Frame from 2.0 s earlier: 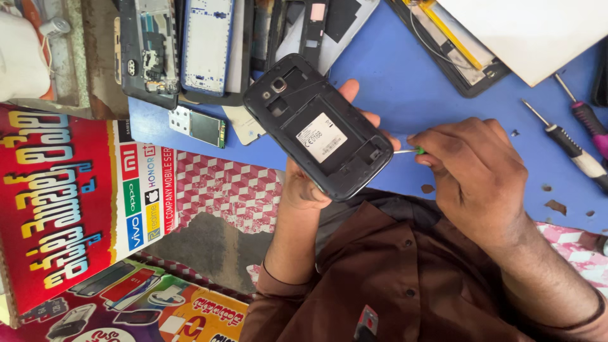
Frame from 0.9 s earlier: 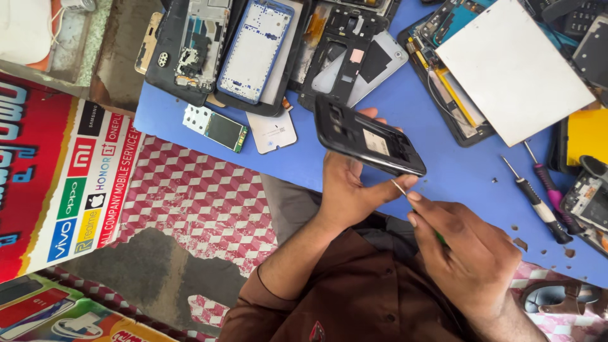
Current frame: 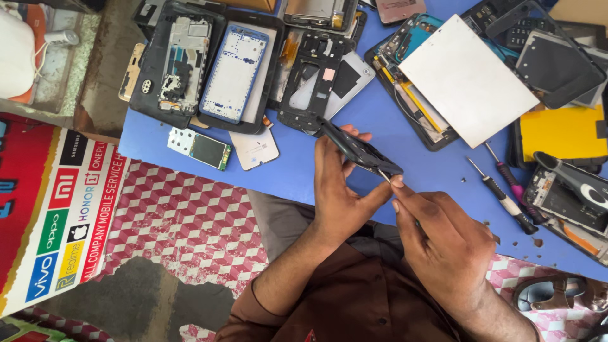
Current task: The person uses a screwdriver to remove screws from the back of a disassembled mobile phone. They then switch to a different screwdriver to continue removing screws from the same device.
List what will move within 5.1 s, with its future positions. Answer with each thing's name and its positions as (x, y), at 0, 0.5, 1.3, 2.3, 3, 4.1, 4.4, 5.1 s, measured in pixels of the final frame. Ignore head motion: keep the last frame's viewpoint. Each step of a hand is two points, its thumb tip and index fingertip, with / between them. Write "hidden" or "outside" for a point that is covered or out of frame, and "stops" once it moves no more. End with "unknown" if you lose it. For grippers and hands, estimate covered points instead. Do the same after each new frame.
black smartphone body with white label: (359, 151) (363, 156) (365, 141) (356, 151) (366, 147) (367, 142) (363, 142) (381, 139)
black plastic phone rear frame: (361, 147) (367, 147) (373, 137) (366, 143) (373, 141) (376, 135) (373, 136) (388, 137)
small green screwdriver: (407, 201) (413, 201) (431, 200) (410, 199) (431, 197) (412, 194) (411, 192) (437, 189)
left hand: (399, 180)/(352, 125) (394, 176)/(341, 130) (394, 176)/(347, 125) (396, 172)/(337, 132) (395, 182)/(352, 125) (399, 179)/(350, 126) (396, 178)/(342, 128) (405, 178)/(356, 125)
right hand: (397, 201)/(399, 180) (406, 201)/(409, 179) (416, 193)/(414, 172) (402, 188)/(407, 174) (420, 194)/(414, 173) (402, 179)/(412, 168) (399, 179)/(408, 164) (429, 185)/(434, 162)

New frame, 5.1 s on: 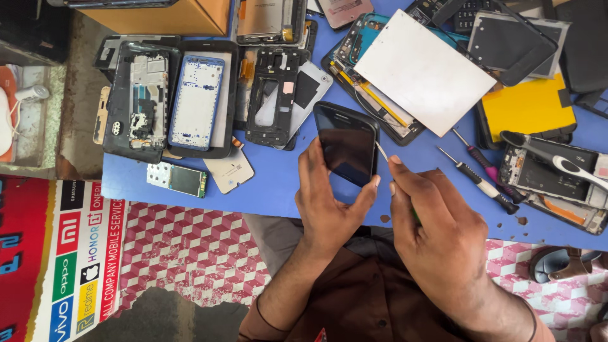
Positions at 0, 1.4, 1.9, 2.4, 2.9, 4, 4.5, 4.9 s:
black smartphone body with white label: (346, 144) (341, 144) (323, 137) (316, 132) (316, 138) (300, 141) stops
black plastic phone rear frame: (352, 141) (354, 145) (380, 144) (410, 136) (447, 88) (424, 88) stops
small green screwdriver: (402, 188) (392, 172) (416, 167) (459, 158) (498, 96) (480, 229) hidden hidden
left hand: (377, 179)/(319, 134) (360, 192)/(331, 131) (303, 165)/(326, 150) (295, 163)/(327, 134) (297, 167)/(320, 139) (279, 160)/(303, 136) (268, 158)/(303, 142) (267, 160)/(302, 139)
right hand: (395, 185)/(395, 162) (368, 178)/(392, 162) (401, 168)/(413, 160) (441, 157)/(453, 156) (483, 98)/(492, 96) (498, 272)/(442, 207) (455, 270)/(423, 207) (449, 273)/(428, 217)

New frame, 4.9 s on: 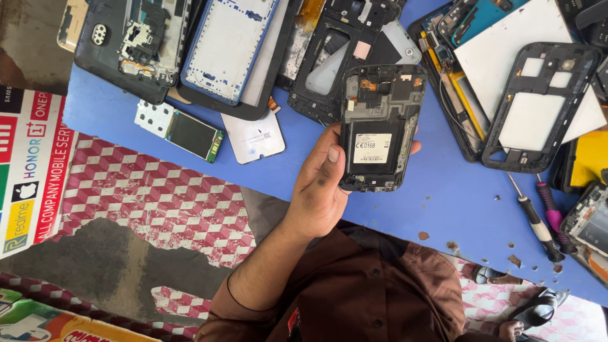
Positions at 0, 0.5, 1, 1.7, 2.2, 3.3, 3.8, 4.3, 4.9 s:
black smartphone body with white label: (380, 128) (377, 129) (370, 149) (374, 154) (390, 161) (398, 158) (399, 162) (393, 161) (394, 162)
long green and black screwdriver: hidden hidden hidden (509, 293) (451, 215) (486, 215) (490, 215) (486, 217) (482, 213)
left hand: (331, 148)/(371, 128) (330, 150)/(371, 124) (343, 150)/(376, 120) (355, 161)/(382, 129) (367, 166)/(391, 144) (354, 148)/(380, 118) (349, 158)/(379, 133) (363, 155)/(373, 130) (374, 159)/(378, 142)
right hand: outside/(521, 280) (521, 341)/(521, 287) (505, 327)/(510, 290) (462, 253)/(487, 249) (394, 211)/(433, 172) (444, 188)/(469, 179) (445, 186)/(471, 182) (439, 191)/(461, 184) (439, 185)/(458, 174)

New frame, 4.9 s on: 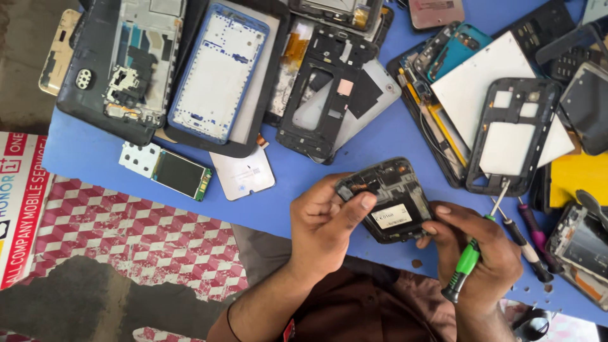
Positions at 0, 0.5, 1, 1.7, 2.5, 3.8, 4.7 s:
black smartphone body with white label: (385, 200) (385, 202) (386, 199) (373, 221) (386, 182) (384, 183) (390, 186)
long green and black screwdriver: (472, 247) (471, 247) (470, 245) (463, 252) (524, 263) (486, 241) (490, 246)
left hand: (366, 200)/(369, 183) (376, 204)/(368, 191) (386, 228)/(376, 182) (377, 233)/(364, 202) (380, 205)/(365, 156) (382, 209)/(365, 162) (386, 209)/(366, 157)
right hand: (429, 219)/(446, 208) (429, 222)/(445, 212) (428, 222)/(446, 211) (414, 232)/(427, 225) (513, 240)/(510, 227) (444, 217)/(459, 212) (446, 218)/(463, 215)

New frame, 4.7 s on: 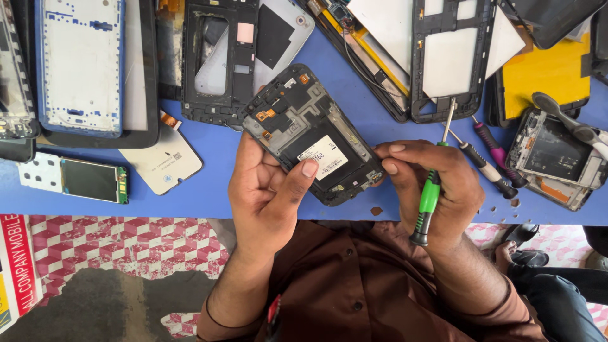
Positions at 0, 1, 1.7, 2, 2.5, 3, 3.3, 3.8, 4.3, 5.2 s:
black smartphone body with white label: (313, 135) (316, 130) (316, 132) (318, 133) (319, 136) (337, 207) (341, 232) (314, 189) (318, 197) (325, 178)
long green and black screwdriver: (433, 179) (428, 180) (426, 180) (431, 178) (436, 188) (451, 205) (444, 210) (447, 187) (546, 213) (437, 205)
left hand: (310, 164)/(278, 106) (309, 163)/(285, 117) (310, 165)/(288, 120) (311, 163)/(288, 118) (312, 166)/(289, 120) (326, 263)/(264, 181) (323, 273)/(277, 196) (310, 230)/(265, 167) (312, 233)/(265, 169) (347, 226)/(335, 173)
right hand: (385, 157)/(402, 151) (376, 166)/(402, 149) (380, 163)/(401, 148) (395, 163)/(405, 150) (377, 173)/(409, 154) (398, 186)/(422, 176) (389, 203)/(405, 191) (402, 172)/(413, 151) (552, 214)/(526, 173) (402, 185)/(413, 165)

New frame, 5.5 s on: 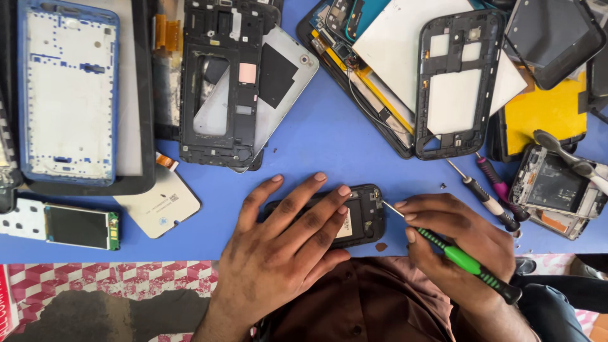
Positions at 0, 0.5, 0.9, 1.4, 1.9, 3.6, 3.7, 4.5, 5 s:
black smartphone body with white label: (324, 219) (324, 219) (324, 219) (324, 219) (324, 219) (352, 216) (364, 236) (350, 219) (341, 209)
long green and black screwdriver: (450, 250) (446, 244) (446, 244) (431, 252) (430, 257) hidden hidden (419, 305) (449, 247)
left hand: (347, 263)/(336, 215) (348, 260)/(340, 210) (348, 260)/(340, 211) (343, 251)/(336, 218) (344, 254)/(339, 216) (360, 278)/(391, 253) (360, 296)/(388, 274) unknown
right hand: (405, 224)/(417, 214) (399, 216)/(411, 209) (395, 219)/(404, 208) (389, 226)/(396, 206) (393, 222)/(398, 214) unknown

